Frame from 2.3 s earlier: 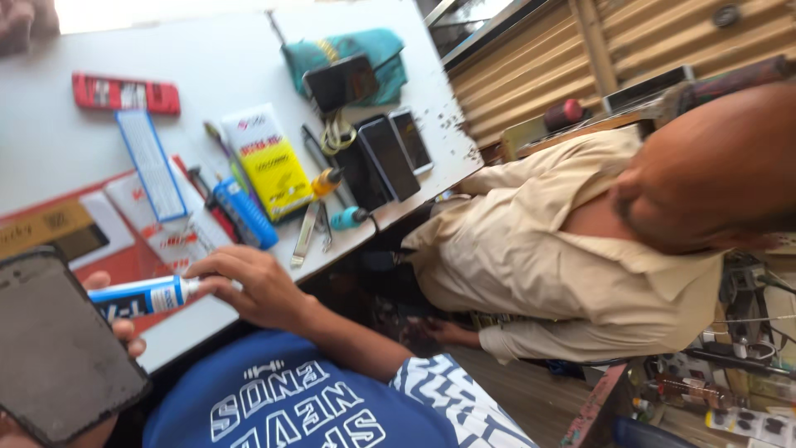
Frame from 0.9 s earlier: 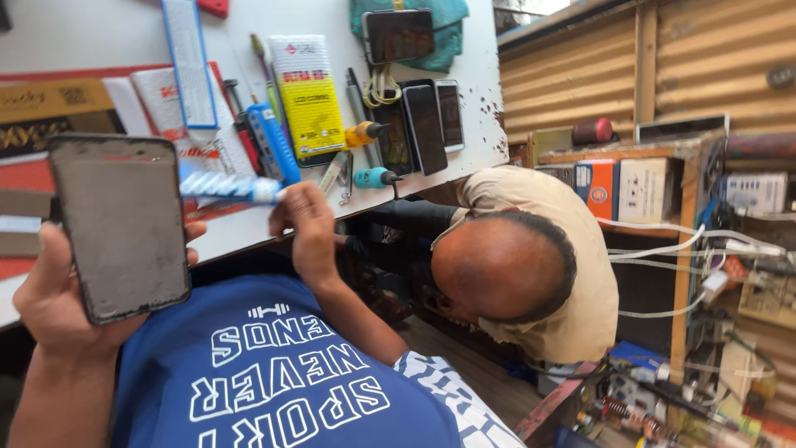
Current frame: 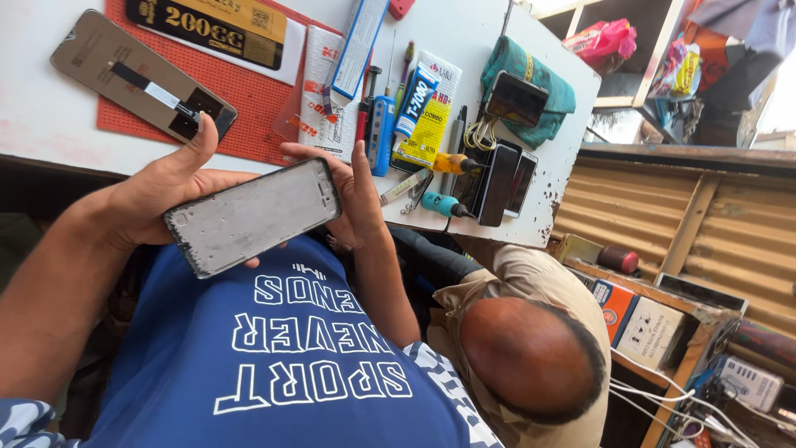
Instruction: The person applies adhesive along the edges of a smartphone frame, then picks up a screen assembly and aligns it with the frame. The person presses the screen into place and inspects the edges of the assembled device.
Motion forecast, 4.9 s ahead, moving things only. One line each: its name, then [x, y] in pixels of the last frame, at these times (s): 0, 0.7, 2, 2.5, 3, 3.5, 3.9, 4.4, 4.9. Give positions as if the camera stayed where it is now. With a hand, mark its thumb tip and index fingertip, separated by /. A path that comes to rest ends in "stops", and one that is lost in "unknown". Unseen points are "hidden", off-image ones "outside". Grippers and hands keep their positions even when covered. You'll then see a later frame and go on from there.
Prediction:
smartphone frame: [252, 218] [219, 219] [107, 149] [111, 153] [109, 149] [185, 86] [251, 97] [283, 115] [282, 117]
phone screen assembly: [143, 81] [143, 81] [143, 81] [154, 88] [205, 86] [370, 128] [390, 151] [351, 134] [349, 139]
left hand: [200, 119]/[284, 194] [132, 104]/[215, 166] outside/[125, 114] outside/[134, 126] outside/[133, 117] [92, 58]/[198, 49] [201, 89]/[248, 54] [245, 99]/[285, 80] [238, 99]/[276, 87]
right hand: [364, 138]/[288, 148] [305, 140]/[248, 175] [212, 104]/[217, 85] [206, 101]/[209, 80] [247, 105]/[242, 96] [397, 154]/[362, 121] [402, 189]/[389, 143] [344, 193]/[356, 151] [346, 200]/[353, 160]

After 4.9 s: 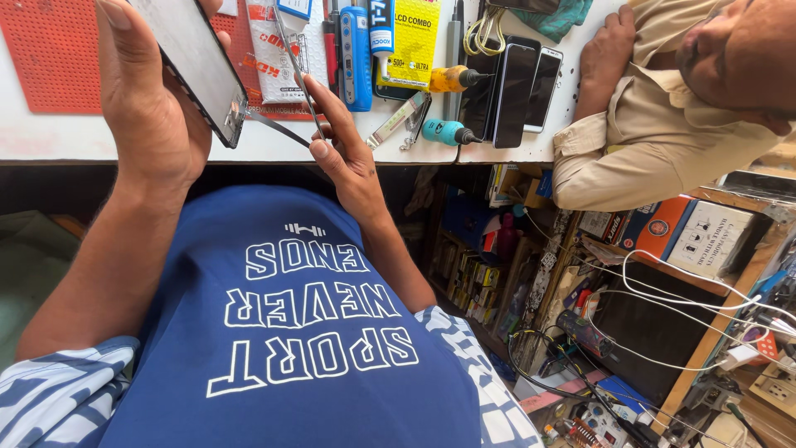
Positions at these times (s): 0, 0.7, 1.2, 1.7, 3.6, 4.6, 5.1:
smartphone frame: [193, 56] [204, 70] [223, 79] [229, 79] hidden [298, 105] [301, 110]
phone screen assembly: [298, 68] [290, 92] [307, 78] [283, 80] [270, 154] [345, 128] [348, 130]
left hand: [116, 43]/[174, 16] [137, 44]/[193, 35] [162, 44]/[199, 32] [170, 49]/[201, 29] unknown
right hand: [315, 146]/[315, 94] [297, 160]/[299, 102] [313, 122]/[312, 58] [303, 153]/[301, 90] [267, 157]/[263, 119] [333, 166]/[370, 103] [332, 164]/[368, 99]

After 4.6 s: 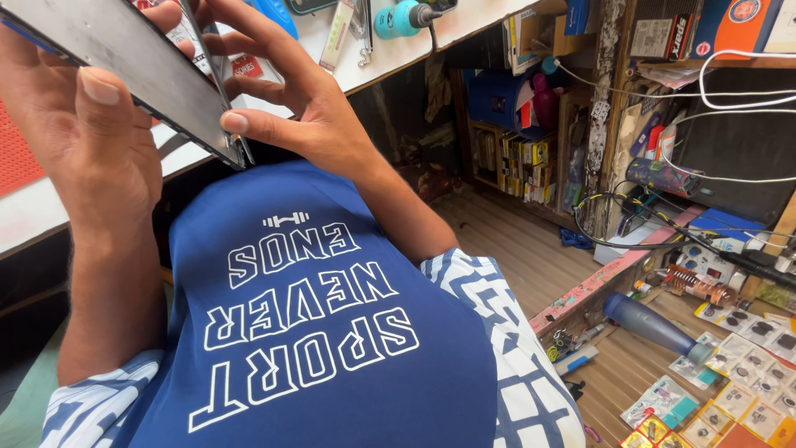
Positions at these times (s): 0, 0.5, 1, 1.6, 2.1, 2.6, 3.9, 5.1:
smartphone frame: [137, 65] [155, 68] [159, 73] [166, 76] [165, 82] [165, 81] [137, 50] [117, 54]
phone screen assembly: [214, 72] [215, 73] [210, 75] [201, 79] [198, 82] [197, 82] [155, 48] [117, 54]
left hand: [108, 89]/[72, 8] [114, 77]/outside [107, 71]/[72, 2] [114, 65]/[95, 13] [111, 68]/[102, 15] [105, 67]/[100, 14] [138, 78]/outside [126, 53]/outside
right hand: [225, 126]/[234, 23] [218, 125]/[224, 18] [216, 125]/[222, 21] [212, 131]/[215, 23] [211, 132]/[209, 30] [210, 137]/[208, 33] [208, 149]/[198, 44] [206, 142]/[198, 24]

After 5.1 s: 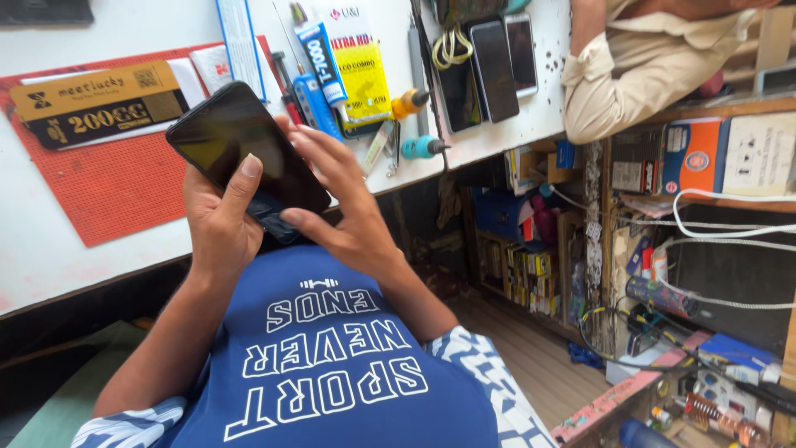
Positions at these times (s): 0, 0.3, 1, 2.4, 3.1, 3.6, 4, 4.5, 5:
smartphone frame: [249, 159] [246, 175] [253, 181] [250, 182] [251, 191] [291, 207] [317, 203] [320, 193] [317, 199]
phone screen assembly: [249, 159] [246, 175] [252, 183] [248, 189] [249, 197] [295, 215] [318, 213] [319, 200] [315, 210]
left hand: [255, 159]/[251, 124] [246, 154]/[254, 125] [254, 165]/[230, 128] [187, 167]/[179, 154] [215, 194]/[193, 165] [301, 218]/[300, 174] [328, 209]/[329, 185] [306, 189]/[302, 169] [317, 202]/[304, 168]
right hand: [286, 217]/[302, 145] [320, 212]/[319, 165] [328, 212]/[328, 191] [349, 203]/[352, 181] [354, 197]/[357, 186] [358, 202]/[361, 191] [351, 203]/[355, 184] [351, 216]/[371, 176] [345, 203]/[352, 189]

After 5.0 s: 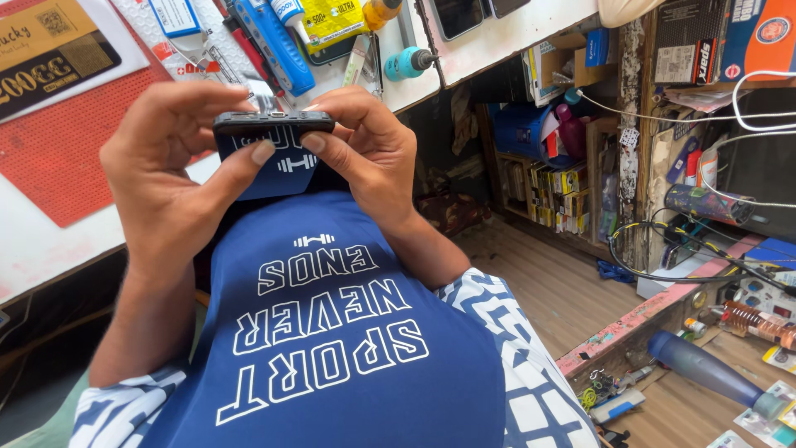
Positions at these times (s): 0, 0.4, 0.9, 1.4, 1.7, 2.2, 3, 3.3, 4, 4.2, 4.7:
smartphone frame: [271, 139] [270, 137] [266, 128] [276, 127] [284, 136] [267, 126] [294, 144] [304, 150] [294, 157] [290, 153] [274, 129]
phone screen assembly: [271, 154] [273, 159] [270, 134] [278, 141] [282, 149] [267, 138] [293, 155] [304, 160] [296, 166] [295, 158] [273, 140]
left hand: [266, 145]/[239, 99] [273, 136]/[260, 106] [248, 111]/[221, 77] [275, 124]/[266, 82] [291, 153]/[282, 109] [247, 127]/[214, 107] [277, 172]/[273, 123] [287, 165]/[282, 137] [291, 176]/[279, 140] [278, 167]/[270, 137] [287, 163]/[270, 121]
right hand: [313, 140]/[318, 121] [310, 141]/[313, 120] [306, 148]/[307, 117] [310, 154]/[308, 125] [308, 157]/[304, 124] [342, 149]/[351, 108] [328, 155]/[335, 126] [325, 161]/[329, 122] [322, 155]/[323, 131] [315, 165]/[327, 104] [313, 153]/[315, 130]

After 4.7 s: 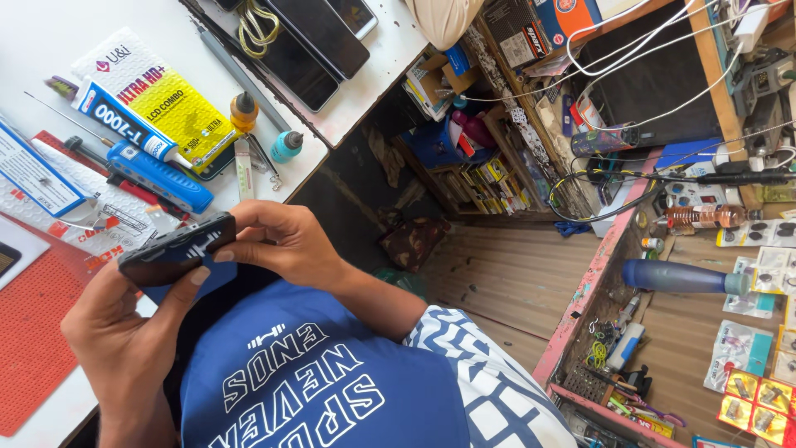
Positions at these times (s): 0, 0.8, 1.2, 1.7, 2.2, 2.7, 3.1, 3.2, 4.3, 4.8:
smartphone frame: [180, 253] [172, 241] [169, 247] [154, 252] [127, 253] [120, 258] [122, 262] [129, 269] [108, 274] [111, 274]
phone screen assembly: [183, 261] [186, 247] [176, 254] [156, 261] [129, 261] [122, 267] [130, 269] [130, 277] hidden hidden
left hand: [203, 275]/[172, 249] [170, 247]/[137, 243] [159, 260]/[118, 240] [120, 260]/[86, 249] [93, 266]/[52, 267] [85, 272]/[42, 274] [92, 282]/[43, 286] [100, 290]/[47, 291] [78, 270]/[48, 220] [77, 271]/[55, 228]
right hand: [226, 255]/[219, 236] [231, 255]/[222, 222] [235, 249]/[231, 225] [232, 242]/[229, 200] [252, 223]/[249, 200] [249, 223]/[243, 198] [232, 244]/[228, 213] [233, 248]/[232, 219] [231, 272]/[249, 248] [231, 260]/[250, 242]

